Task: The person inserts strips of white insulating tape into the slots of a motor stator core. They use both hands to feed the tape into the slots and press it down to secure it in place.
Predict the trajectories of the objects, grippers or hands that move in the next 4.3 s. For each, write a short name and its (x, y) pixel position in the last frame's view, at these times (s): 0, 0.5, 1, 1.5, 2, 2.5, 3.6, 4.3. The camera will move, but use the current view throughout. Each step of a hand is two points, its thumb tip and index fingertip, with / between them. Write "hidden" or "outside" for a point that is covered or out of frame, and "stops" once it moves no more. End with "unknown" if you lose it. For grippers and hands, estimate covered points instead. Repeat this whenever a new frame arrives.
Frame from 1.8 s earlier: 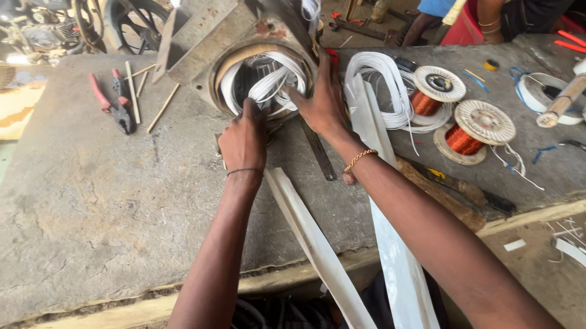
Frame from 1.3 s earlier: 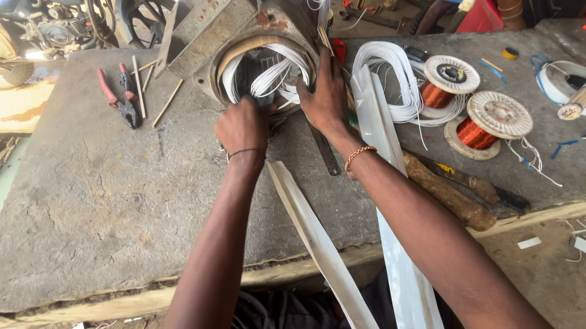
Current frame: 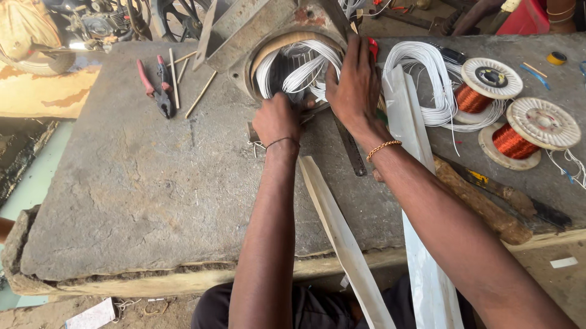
left hand: (295, 104)/(285, 108) (303, 106)/(290, 114) (302, 108)/(287, 116) (303, 127)/(310, 104) (302, 112)/(299, 106) (301, 111)/(299, 103) (297, 127)/(305, 96) (302, 129)/(307, 95)
right hand: (331, 67)/(352, 35) (337, 82)/(349, 46) (338, 114)/(312, 88) (345, 110)/(321, 91) (330, 94)/(316, 87) (324, 90)/(318, 79) (355, 110)/(332, 92) (342, 99)/(315, 66)

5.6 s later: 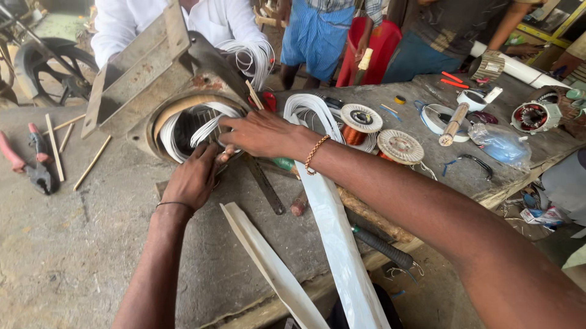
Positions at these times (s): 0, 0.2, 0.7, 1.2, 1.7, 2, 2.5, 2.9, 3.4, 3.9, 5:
left hand: (216, 161)/(217, 150) (216, 164)/(220, 151) (224, 162)/(216, 153) (213, 174)/(206, 145) (219, 188)/(214, 148) (224, 183)/(217, 146) (215, 198)/(201, 149) (211, 194)/(195, 150) (211, 195)/(197, 153) (210, 188)/(205, 160) (217, 152)/(216, 149)
right hand: (242, 141)/(225, 139) (244, 141)/(221, 136) (231, 141)/(223, 127) (253, 138)/(266, 111) (229, 132)/(261, 107) (232, 130)/(265, 105) (239, 157)/(224, 129) (233, 155)/(211, 125) (243, 150)/(213, 130) (238, 155)/(212, 138) (242, 140)/(237, 132)

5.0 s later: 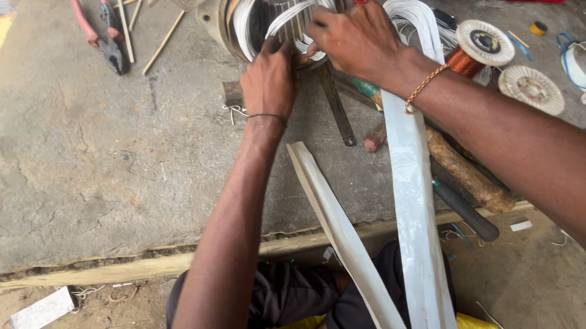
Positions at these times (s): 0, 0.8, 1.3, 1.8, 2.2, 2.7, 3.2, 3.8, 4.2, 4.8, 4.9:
white wire winding coil: (291, 16) (293, 18) (289, 22) (290, 20) (286, 30) (292, 21) (294, 19) (293, 21) stops
left hand: (291, 57)/(291, 54) (287, 114)/(288, 52) (287, 107)/(293, 54) (294, 113)/(294, 50) (281, 93)/(268, 51) (296, 89)/(286, 42) (303, 61)/(299, 55) (298, 56)/(292, 55) (294, 106)/(288, 49) (283, 80)/(280, 49) (275, 75)/(264, 46)
right hand: (324, 46)/(321, 33) (333, 15)/outside (310, 28)/outside (321, 45)/outside (327, 54)/(301, 18) (332, 72)/(315, 44) (326, 46)/(329, 31) (324, 38)/(331, 23) (321, 36)/outside (328, 38)/outside (319, 45)/(316, 2)

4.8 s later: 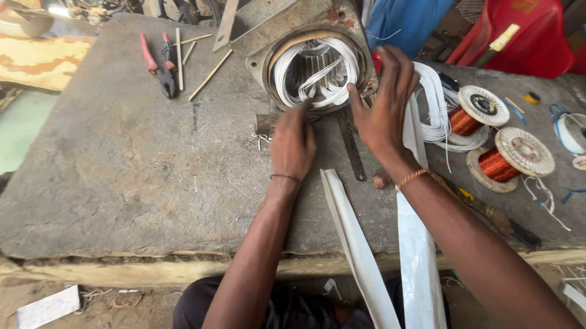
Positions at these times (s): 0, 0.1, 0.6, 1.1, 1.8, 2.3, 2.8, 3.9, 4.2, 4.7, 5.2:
wide white insulating strip: (413, 219) (413, 219) (413, 219) (413, 219) (413, 219) (413, 219) (413, 219) (428, 230) (431, 241) (373, 238) (335, 234)
white wire winding coil: (320, 75) (320, 77) (330, 93) (335, 97) (331, 98) (336, 89) (335, 94) (342, 96) stops
left hand: (305, 120)/(306, 94) (300, 115)/(294, 91) (323, 111)/(325, 95) (319, 95)/(322, 88) (308, 99)/(318, 83) (308, 126)/(313, 88) (308, 144)/(312, 97) (287, 134)/(287, 106) (289, 127)/(291, 110) (258, 112)/(269, 108) (299, 123)/(291, 118)
right hand: (348, 90)/(374, 54) (340, 96)/(343, 64) (356, 99)/(337, 92) (353, 85)/(328, 79) (342, 85)/(324, 71) (359, 93)/(374, 61) (334, 83)/(381, 55) (399, 137)/(413, 131) (369, 154)/(377, 129) (316, 159)/(333, 141) (306, 154)/(316, 133)

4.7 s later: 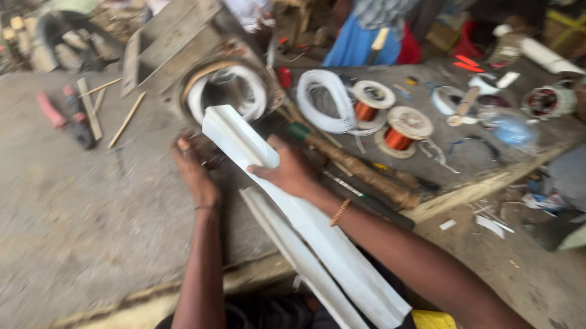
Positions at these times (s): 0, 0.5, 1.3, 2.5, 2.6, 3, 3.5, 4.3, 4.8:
wide white insulating strip: (304, 218) (279, 226) (308, 209) (266, 220) stops
folded white insulating strip: (304, 260) (304, 260) (304, 260) (304, 260) (296, 281) (344, 256) (321, 221) (307, 210) (301, 206)
left hand: (182, 141)/(194, 135) (226, 142)/(218, 139) (205, 138)/(206, 136) (189, 140)/(201, 137) (185, 143)/(200, 139) (170, 157)/(168, 151) (270, 116)/(246, 121) unknown
right hand: (249, 170)/(261, 150) (239, 168)/(243, 147) (239, 120)/(231, 104) (280, 231)/(288, 206) (282, 287)/(295, 243) (335, 262)/(331, 232) (314, 219)/(288, 184) (320, 188)/(313, 167) (321, 189)/(311, 169)

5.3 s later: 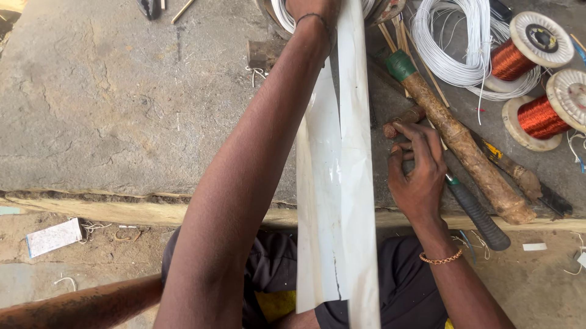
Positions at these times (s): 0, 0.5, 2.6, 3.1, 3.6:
folded white insulating strip: (357, 160) hidden (355, 134) stops
right hand: (400, 154)/(397, 124) (398, 151)/(396, 125) (401, 135)/(397, 133) (398, 135)/(392, 131) (397, 150)/(391, 139)

